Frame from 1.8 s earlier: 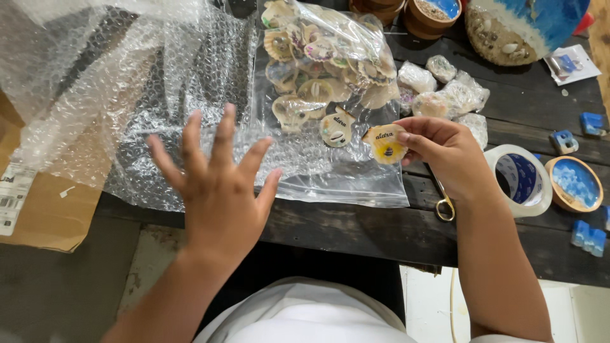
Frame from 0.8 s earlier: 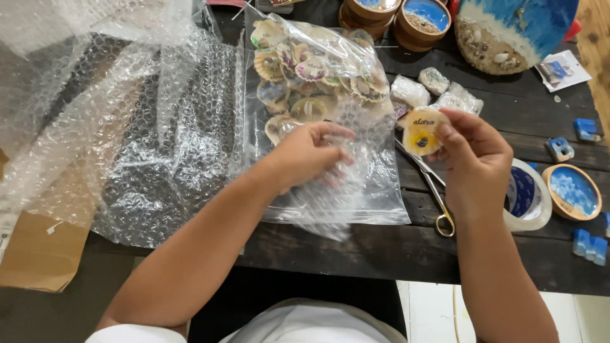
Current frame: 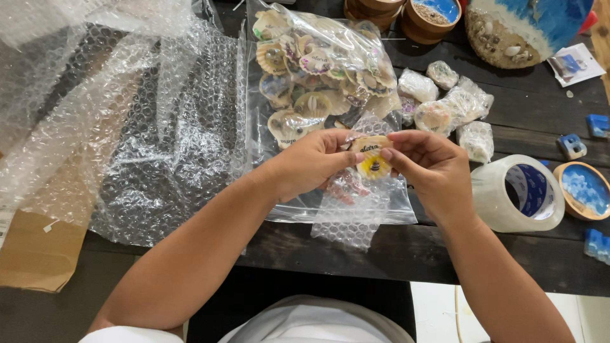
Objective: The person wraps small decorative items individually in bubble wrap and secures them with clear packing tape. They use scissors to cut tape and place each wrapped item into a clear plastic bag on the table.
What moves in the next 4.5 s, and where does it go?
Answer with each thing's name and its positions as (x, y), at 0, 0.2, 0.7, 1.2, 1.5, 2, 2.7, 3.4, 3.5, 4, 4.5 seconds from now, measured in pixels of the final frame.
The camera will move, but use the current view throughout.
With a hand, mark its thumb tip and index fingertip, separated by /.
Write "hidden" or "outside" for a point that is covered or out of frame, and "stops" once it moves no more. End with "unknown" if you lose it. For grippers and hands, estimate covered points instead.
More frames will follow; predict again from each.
seashell with yellow flower: (372, 157) (374, 154) (373, 150) (374, 149) (373, 149) (373, 149) (379, 162) (379, 164) (379, 162) (383, 151) (377, 147)
small bubble wrap strip: (356, 188) (360, 186) (355, 184) (356, 183) (356, 183) (359, 186) (357, 194) (363, 195) (362, 193) (364, 182) (375, 178)
left hand: (362, 159)/(377, 148) (363, 153)/(373, 143) (363, 149)/(374, 139) (369, 143)/(381, 132) (358, 148)/(371, 135) (357, 150)/(375, 126) (358, 157)/(389, 135) (376, 155)/(384, 141) (375, 154)/(384, 136) (374, 147)/(378, 117) (369, 156)/(385, 139)
right hand: (386, 153)/(393, 137) (388, 149)/(387, 135) (394, 149)/(393, 132) (392, 147)/(393, 127) (392, 148)/(397, 122) (392, 152)/(391, 143) (392, 154)/(397, 131) (388, 150)/(392, 144) (390, 154)/(397, 135) (393, 153)/(393, 134) (387, 162)/(390, 142)

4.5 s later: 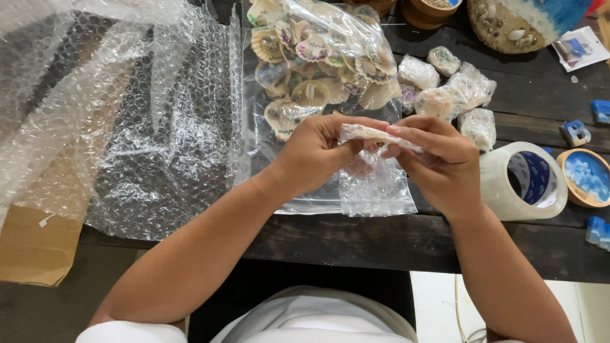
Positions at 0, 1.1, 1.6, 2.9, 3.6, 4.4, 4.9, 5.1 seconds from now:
seashell with yellow flower: (376, 135) (383, 130) (383, 133) (384, 130) (377, 131) (383, 148) (381, 127) (386, 136)
small bubble wrap strip: (374, 167) (379, 145) (380, 141) (384, 132) (376, 132) (380, 148) (381, 129) (385, 137)
left hand: (368, 144)/(384, 126) (350, 137)/(371, 108) (372, 147)/(374, 123) (374, 147)/(374, 115) (366, 139)/(366, 118) (365, 152)/(369, 141) (365, 131)/(368, 98) (372, 139)/(380, 109)
right hand: (386, 151)/(389, 130) (393, 153)/(405, 107) (383, 155)/(388, 120) (395, 147)/(406, 108) (400, 124)/(389, 122) (397, 140)/(392, 135) (407, 133)/(414, 123) (404, 140)/(416, 130)

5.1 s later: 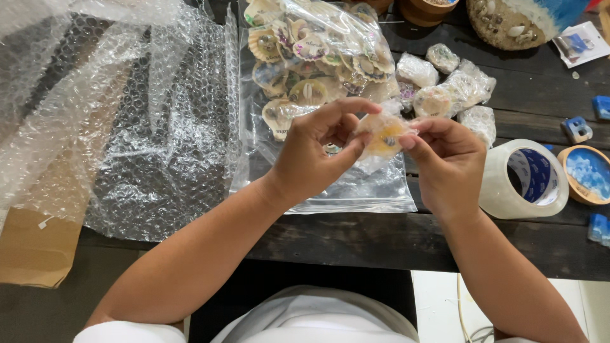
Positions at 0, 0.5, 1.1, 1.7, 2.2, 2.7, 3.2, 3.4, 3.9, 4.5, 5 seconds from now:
seashell with yellow flower: (383, 135) (383, 144) (377, 138) (341, 196) (334, 208) (333, 206) (333, 206) (333, 206) (333, 206) hidden hidden
small bubble wrap strip: (382, 136) (382, 147) (375, 137) (342, 198) (334, 210) (331, 208) (331, 208) (331, 208) (331, 208) hidden hidden
roll of clear packing tape: (521, 179) (521, 179) (521, 179) (521, 181) (442, 200) (425, 216) (396, 188) (394, 188) (396, 188) (393, 191) (395, 194)
left hand: (370, 138)/(377, 108) (370, 142)/(376, 117) (364, 144)/(372, 121) (337, 196)/(348, 205) (355, 218)/(354, 198) (423, 262)/(358, 206) (396, 238)/(354, 188) (399, 233)/(360, 195) (403, 220)/(374, 206) (401, 215)/(367, 213) (400, 218)/(365, 216)
right hand: (403, 139)/(415, 129) (410, 135)/(409, 113) (391, 139)/(400, 120) (479, 193)/(503, 160) (467, 226)/(494, 174) (422, 225)/(449, 192) (407, 205)/(425, 180) (405, 202)/(426, 180) (409, 191)/(418, 183) (406, 208)/(418, 180) (412, 214)/(414, 189)

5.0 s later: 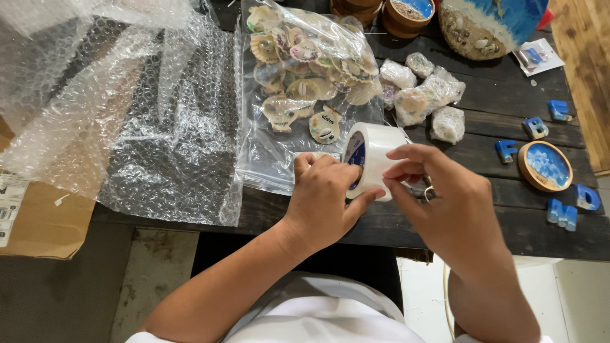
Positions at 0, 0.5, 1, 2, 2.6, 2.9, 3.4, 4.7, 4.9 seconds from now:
roll of clear packing tape: (375, 162) (375, 170) (376, 173) (374, 180) stops
gold-handled scissors: (423, 175) (423, 175) (423, 175) (423, 175) (436, 163) (447, 178) (454, 172) (443, 159) (443, 158)
left hand: (382, 192)/(352, 193) (379, 198)/(351, 197) (371, 204)/(348, 199) (387, 159)/(408, 154) (380, 158)/(409, 140) (380, 161)/(407, 137) (385, 162)/(410, 141) stops
right hand: (390, 182)/(391, 158) (396, 163)/(404, 149) (417, 145)/(430, 127) (440, 184)/(447, 158) (449, 205)/(448, 198) (468, 222)/(470, 223) (495, 215)/(476, 176) (495, 180)/(476, 155) (495, 180)/(475, 151)

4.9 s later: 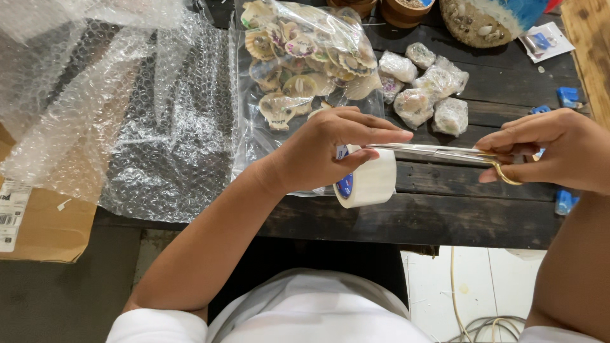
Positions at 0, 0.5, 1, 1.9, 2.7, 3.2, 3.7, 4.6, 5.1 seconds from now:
roll of clear packing tape: (365, 176) (364, 177) (360, 177) (357, 174) (357, 173) (366, 175) (358, 181) (388, 164) (388, 167)
gold-handled scissors: (439, 153) (439, 154) (436, 155) (456, 165) (424, 163) (449, 173) stops
strip of clear tape: hidden hidden hidden hidden (409, 96) (420, 116) (428, 117) (467, 103) (425, 119)
left hand: (379, 157)/(407, 137) (380, 158)/(407, 137) (379, 159)/(407, 137) (375, 158)/(405, 121) (367, 143)/(405, 161) (400, 181)/(413, 140) (393, 178)/(407, 128) (296, 139)/(284, 120) (297, 153)/(305, 169)
right hand: (497, 173)/(477, 144) (498, 172)/(477, 144) (500, 171)/(478, 148) (513, 205)/(495, 151) (452, 194)/(454, 191) (420, 156)/(405, 155) (448, 120)/(445, 122) (387, 192)/(455, 126) (384, 202)/(426, 136)

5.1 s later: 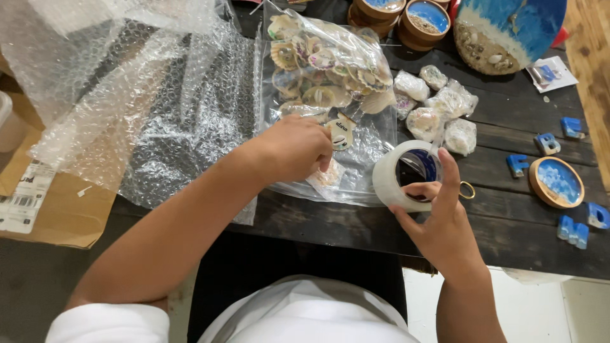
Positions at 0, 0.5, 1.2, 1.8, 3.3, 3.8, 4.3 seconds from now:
seashell with yellow flower: (326, 174) (331, 171) (363, 164) (363, 171) (357, 173) (365, 199) (361, 201)
small bubble wrap strip: (326, 177) (332, 177) (375, 172) (372, 179) (361, 181) (364, 208) (363, 213)
strip of clear tape: (441, 135) (455, 138) (497, 112) (512, 126) (518, 139) (518, 115) (485, 104)
left hand: (315, 159)/(322, 175) (306, 152)/(317, 169) (373, 177)/(371, 161) (376, 189)/(373, 167) (365, 189)/(365, 188) (376, 218)/(365, 220) (373, 216)/(357, 226)
right hand: (395, 213)/(442, 152) (384, 215)/(451, 149) (391, 212)/(481, 134) (397, 183)/(496, 147) (366, 191)/(491, 155) (386, 211)/(492, 135) (381, 205)/(466, 125)

